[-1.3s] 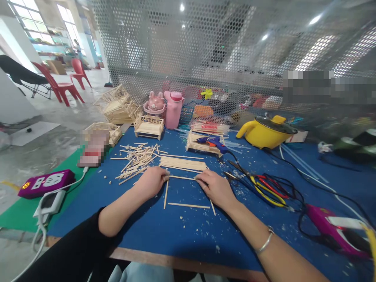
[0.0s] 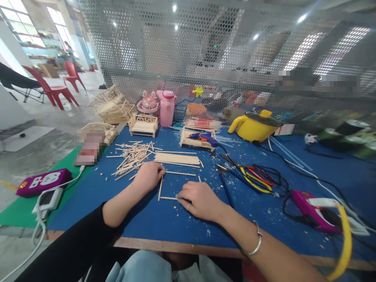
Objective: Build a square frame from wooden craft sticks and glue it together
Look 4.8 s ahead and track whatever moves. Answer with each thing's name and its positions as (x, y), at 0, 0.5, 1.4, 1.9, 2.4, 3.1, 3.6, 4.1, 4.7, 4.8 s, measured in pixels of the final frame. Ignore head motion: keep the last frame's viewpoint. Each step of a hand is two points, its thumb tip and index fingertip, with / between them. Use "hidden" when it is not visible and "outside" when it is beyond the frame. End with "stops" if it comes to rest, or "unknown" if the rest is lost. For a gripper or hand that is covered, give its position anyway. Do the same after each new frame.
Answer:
short wooden craft stick: (200, 179) (200, 179) (200, 188) stops
left hand: (184, 175)/(184, 179) (184, 175)/(184, 179) (183, 175)/(184, 180) (183, 175)/(184, 180) (184, 173)/(183, 178) (178, 207)/(179, 200) (179, 204)/(182, 201) (176, 207)/(176, 204) (177, 205)/(177, 206) (177, 205)/(178, 206)
right hand: (199, 202)/(200, 205) (198, 205)/(200, 209) (223, 195)/(227, 205) (218, 193)/(224, 203) (217, 192)/(226, 202) (216, 209)/(209, 204) (211, 206)/(206, 207) (234, 206)/(229, 201) (226, 211)/(220, 200) (226, 211)/(221, 201)

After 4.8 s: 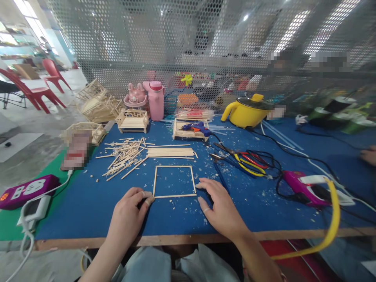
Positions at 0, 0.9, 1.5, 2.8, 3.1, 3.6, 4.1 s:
right hand: (223, 201)/(216, 191) (234, 191)/(224, 187) (220, 173)/(211, 169) (217, 183)/(215, 182) (218, 181)/(213, 174) (216, 180)/(210, 172) (222, 176)/(214, 168)

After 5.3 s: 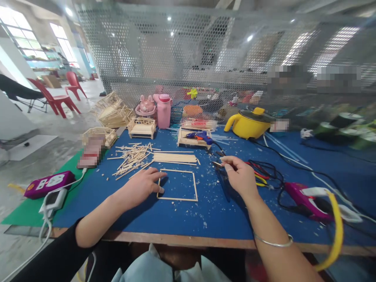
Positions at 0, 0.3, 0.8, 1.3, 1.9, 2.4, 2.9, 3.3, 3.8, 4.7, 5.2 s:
short wooden craft stick: (159, 184) (160, 185) (170, 154) (175, 159) (175, 163) (178, 166) (178, 166) (179, 167) (176, 167) (164, 160) (151, 182)
blue-handled cutting pliers: (220, 172) (220, 172) (221, 170) (209, 145) (214, 144) (193, 164) (193, 166) (194, 166) (187, 169) (209, 155) (223, 180)
left hand: (177, 191)/(184, 197) (177, 189)/(180, 197) (193, 163)/(195, 164) (204, 172)/(203, 164) (199, 170)/(206, 173) (198, 169)/(196, 182) (199, 171)/(196, 184) (200, 172)/(197, 184) (200, 171)/(193, 181) (190, 163)/(190, 168) (177, 179)/(173, 185)
right hand: (246, 169)/(241, 165) (253, 185)/(253, 180) (245, 185)/(247, 188) (250, 164)/(253, 171) (224, 177)/(211, 153) (220, 184)/(209, 158) (220, 184)/(206, 163) (220, 185)/(206, 166) (214, 185)/(209, 178) (230, 179)/(222, 173) (237, 189)/(244, 177)

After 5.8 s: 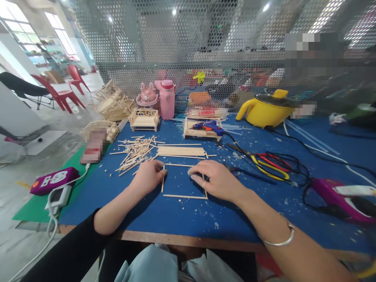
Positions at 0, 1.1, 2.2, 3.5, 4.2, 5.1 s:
long wooden craft stick: (185, 197) (178, 193) (184, 195) stops
short wooden craft stick: (205, 185) (205, 185) (209, 186) (177, 169) (173, 168) (174, 161)
blue-handled cutting pliers: (241, 173) (241, 173) (241, 173) (236, 180) (244, 178) (199, 167)
left hand: (188, 175)/(186, 175) (185, 174)/(187, 163) (180, 168)/(181, 159) (210, 170)/(207, 167) (208, 165)/(210, 169) (205, 165)/(209, 174)
right hand: (214, 180)/(209, 180) (201, 197)/(201, 199) (232, 191)/(231, 197) (262, 195)/(265, 173) (272, 192)/(259, 178) (239, 194)/(222, 160)

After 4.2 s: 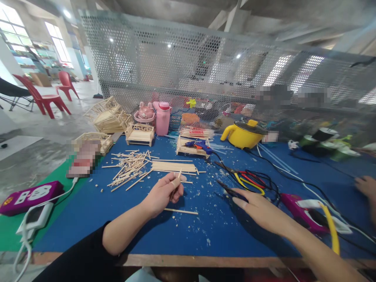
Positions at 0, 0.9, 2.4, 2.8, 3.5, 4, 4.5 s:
long wooden craft stick: (180, 211) (180, 211) (180, 211) (180, 211) (180, 211) (186, 209) (190, 209)
short wooden craft stick: (177, 183) (180, 177) (176, 174) (172, 175) (190, 186) (197, 196) (195, 195)
blue-handled cutting pliers: (233, 193) (195, 183) (188, 181) (213, 181) (229, 186) stops
left hand: (204, 181)/(205, 184) (202, 181)/(204, 190) (199, 179)/(196, 192) (196, 178)/(199, 182) (215, 189)/(213, 184) (211, 217)/(206, 213) (208, 213)/(204, 216)
right hand: (257, 207)/(246, 194) (230, 209)/(215, 177) (219, 198)/(211, 178) (240, 197)/(235, 185) (211, 197)/(214, 203) (217, 201)/(224, 210) (213, 202)/(221, 210)

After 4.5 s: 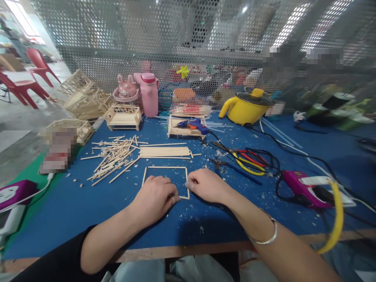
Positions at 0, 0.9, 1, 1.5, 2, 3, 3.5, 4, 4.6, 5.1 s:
long wooden craft stick: (181, 197) (166, 195) (161, 194) (164, 199) (164, 199) (159, 204) (159, 203) (158, 205) (170, 205) (174, 200)
short wooden craft stick: (145, 175) (145, 175) (145, 175) (145, 175) (147, 181) (144, 184) (144, 184) (144, 184) (146, 179) (148, 174)
short wooden craft stick: (187, 182) (187, 186) (187, 185) (187, 181) (194, 184) (188, 173) (188, 173) (188, 173) (191, 178) (190, 183)
left hand: (200, 201)/(197, 204) (164, 168)/(168, 169) (165, 169)/(168, 172) (167, 156)/(167, 162) (166, 169)/(170, 169) (170, 180)/(166, 184) (169, 179)/(168, 182) (169, 179)/(169, 180) (186, 195)/(185, 191) (188, 203)/(187, 207)
right hand: (207, 188)/(215, 196) (195, 186)/(199, 186) (189, 199)/(188, 192) (206, 183)/(202, 179) (207, 177)/(207, 178) (189, 203)/(188, 205) (187, 205)/(186, 205) (185, 205)/(185, 206) (216, 186)/(207, 185) (213, 191)/(206, 196)

